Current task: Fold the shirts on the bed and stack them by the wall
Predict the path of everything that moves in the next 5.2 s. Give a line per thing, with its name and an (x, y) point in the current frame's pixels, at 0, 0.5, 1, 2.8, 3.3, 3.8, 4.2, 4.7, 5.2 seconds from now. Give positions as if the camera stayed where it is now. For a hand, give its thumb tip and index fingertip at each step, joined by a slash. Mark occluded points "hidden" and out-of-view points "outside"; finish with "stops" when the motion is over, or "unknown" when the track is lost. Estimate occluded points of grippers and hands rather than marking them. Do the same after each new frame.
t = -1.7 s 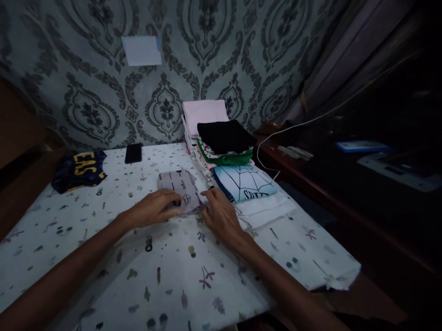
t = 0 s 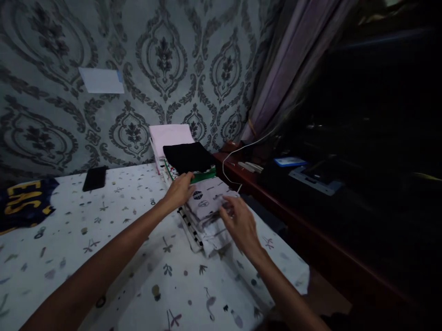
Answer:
navy shirt with yellow print: (26, 202) (26, 202) (16, 205) (65, 261) (73, 246) (47, 291) (74, 284) (85, 257) (73, 253)
left hand: (194, 188)/(198, 182) (137, 184)/(142, 182) (6, 221)/(11, 214) outside unknown
right hand: (221, 206)/(222, 197) (193, 196)/(194, 185) (189, 194)/(188, 183) (151, 150)/(149, 154) (136, 281)/(135, 264) (142, 323)/outside (135, 217)/(130, 219) (129, 172)/(131, 166) (151, 288)/(145, 299)

